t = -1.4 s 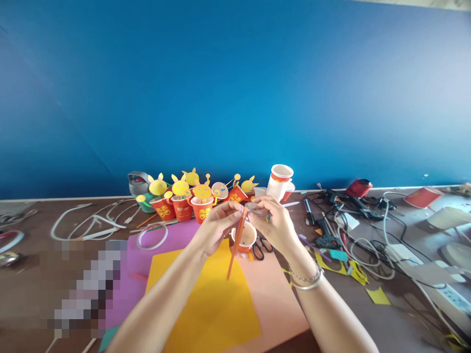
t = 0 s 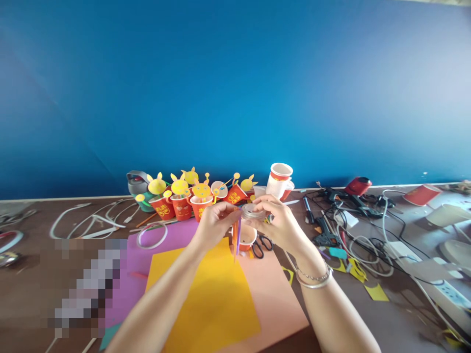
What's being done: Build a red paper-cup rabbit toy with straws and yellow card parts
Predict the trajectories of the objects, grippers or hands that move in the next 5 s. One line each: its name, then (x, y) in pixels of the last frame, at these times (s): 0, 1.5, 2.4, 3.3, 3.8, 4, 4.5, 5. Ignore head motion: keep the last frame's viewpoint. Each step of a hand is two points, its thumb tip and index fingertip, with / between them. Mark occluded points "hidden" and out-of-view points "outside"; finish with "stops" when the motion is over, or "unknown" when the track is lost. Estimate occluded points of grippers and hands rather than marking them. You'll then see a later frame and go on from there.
orange and purple straws: (238, 235) (233, 236) (233, 231) (234, 233) (223, 252) (220, 254) (218, 256) (225, 243)
small clear tape roll: (253, 212) (226, 214) (227, 206) (228, 209) (213, 226) (209, 229) (226, 224) (226, 224)
black-handled scissors: (260, 244) (271, 226) (268, 229) (239, 238) (219, 252) (215, 252) (215, 256) (268, 234)
left hand: (245, 212)/(240, 216) (225, 206)/(226, 206) (221, 203)/(223, 203) (221, 207)/(225, 205) (209, 218)/(213, 217) (208, 221)/(212, 221) (211, 223)/(216, 224) (219, 213)/(215, 218)
right hand: (247, 219)/(252, 217) (262, 229)/(266, 215) (255, 224)/(257, 217) (229, 233)/(233, 232) (210, 246)/(217, 244) (206, 247)/(212, 246) (211, 253)/(211, 249) (267, 231)/(266, 227)

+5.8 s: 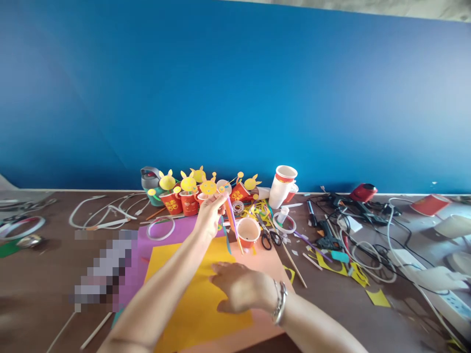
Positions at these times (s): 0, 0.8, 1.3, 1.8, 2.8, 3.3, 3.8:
orange and purple straws: (233, 222) (233, 231) (243, 237) (241, 239) (247, 235) (249, 232) (248, 224)
left hand: (231, 194)/(225, 201) (233, 206)/(223, 210) (247, 218)/(236, 220) (246, 215)/(240, 217) (252, 230)/(248, 224) (254, 232)/(251, 229) (252, 221)/(246, 218)
right hand: (217, 316)/(211, 288) (254, 219)/(244, 220) (245, 222)/(241, 220) (243, 219)/(242, 215) (247, 210)/(247, 220) (251, 208)/(246, 210) (246, 225)/(246, 227)

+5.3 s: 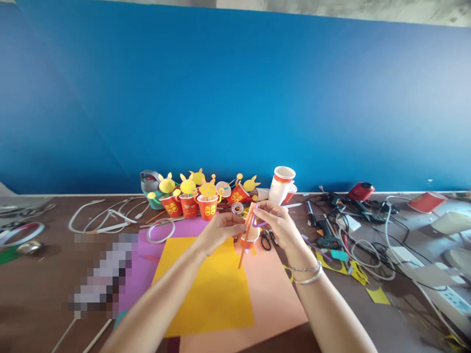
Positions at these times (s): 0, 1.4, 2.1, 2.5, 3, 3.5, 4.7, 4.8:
orange and purple straws: (247, 231) (247, 240) (252, 236) (246, 227) (246, 244) (247, 238) (247, 234) (247, 231)
left hand: (250, 226)/(247, 226) (245, 222)/(243, 234) (252, 220)/(254, 228) (243, 212)/(244, 215) (254, 236)/(252, 241) (253, 227)/(254, 232) (246, 221)/(244, 224) (250, 228)/(250, 223)
right hand: (253, 210)/(253, 211) (250, 219)/(252, 217) (247, 213)/(248, 216) (245, 221)/(245, 220) (249, 230)/(257, 243) (243, 221)/(245, 228) (248, 210)/(249, 220) (251, 206)/(249, 213)

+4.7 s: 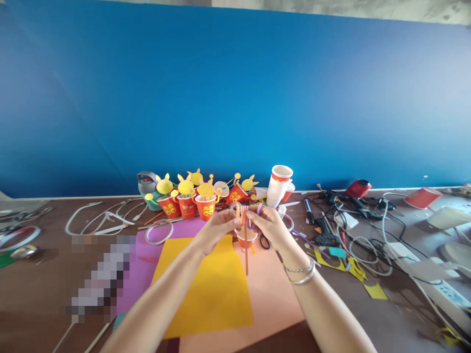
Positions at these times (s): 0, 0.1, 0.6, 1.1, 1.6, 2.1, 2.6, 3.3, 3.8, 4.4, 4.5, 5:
orange and purple straws: (245, 233) (245, 231) (246, 232) (248, 231) (252, 214) (251, 211) (250, 214) (248, 217) (249, 219) (249, 220) (247, 219) hidden
red paper cup: (247, 237) (247, 237) (247, 237) (247, 237) (249, 233) (247, 224) (245, 222) (243, 223) stops
left hand: (243, 220)/(242, 223) (248, 227)/(248, 222) (247, 222)/(251, 232) (244, 216)/(248, 224) (250, 248)/(245, 210) (250, 236)/(242, 213) (249, 233)/(239, 211) (255, 235)/(241, 212) (253, 234)/(242, 211) (252, 236)/(239, 210) stops
right hand: (245, 210)/(247, 219) (249, 206)/(247, 213) (245, 213)/(246, 218) (246, 213)/(245, 216) (262, 200)/(262, 203) (261, 208)/(259, 206) (257, 212)/(253, 210) (252, 219)/(250, 220) (249, 217)/(243, 208) (255, 221)/(245, 222) (255, 222)/(240, 219) (244, 223)/(239, 233)

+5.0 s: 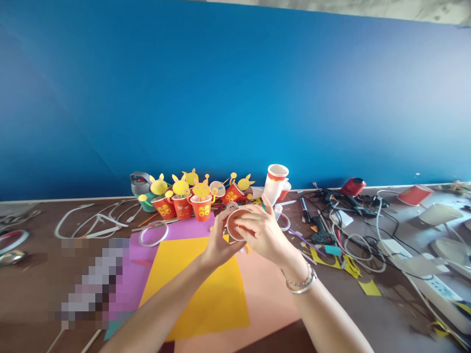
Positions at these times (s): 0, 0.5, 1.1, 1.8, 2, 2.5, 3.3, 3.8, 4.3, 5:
red paper cup: (237, 226) (239, 228) (243, 235) (240, 231) (239, 229) (243, 237) (240, 224) stops
left hand: (247, 239)/(234, 212) (249, 242)/(238, 216) (253, 250)/(245, 220) (253, 249)/(235, 210) (251, 247)/(229, 206) (255, 251)/(234, 204) (248, 236)/(233, 204) stops
right hand: (239, 224)/(235, 234) (241, 224)/(238, 227) (248, 233)/(249, 246) (250, 230)/(247, 239) (243, 226)/(239, 235) (244, 224)/(239, 230) (258, 230)/(255, 238) (258, 230)/(253, 233) (253, 229)/(248, 233) (252, 226)/(244, 227)

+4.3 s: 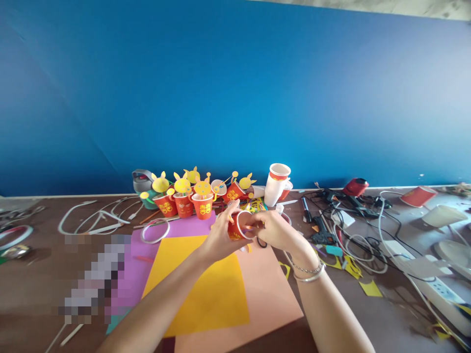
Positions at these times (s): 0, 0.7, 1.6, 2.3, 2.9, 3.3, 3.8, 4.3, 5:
orange and purple straws: hidden hidden (230, 210) (229, 211) (231, 213) (239, 217) (240, 223) (235, 214) (233, 205)
red paper cup: (241, 226) (242, 224) (231, 220) (227, 215) (229, 216) (233, 218) (236, 221) (233, 218) (232, 225)
left hand: (251, 238)/(238, 201) (251, 236)/(238, 202) (238, 224)/(224, 195) (237, 224)/(225, 194) (239, 234)/(229, 194) (244, 235)/(234, 194) (247, 238)/(239, 199) (242, 234)/(234, 196) (230, 216)/(238, 198)
right hand: (254, 228)/(249, 232) (253, 225)/(246, 226) (254, 217)/(253, 220) (252, 205)/(250, 212) (256, 215)/(252, 198) (252, 229)/(241, 224) (257, 229)/(244, 230) (263, 209)/(253, 199) (248, 208)/(246, 217)

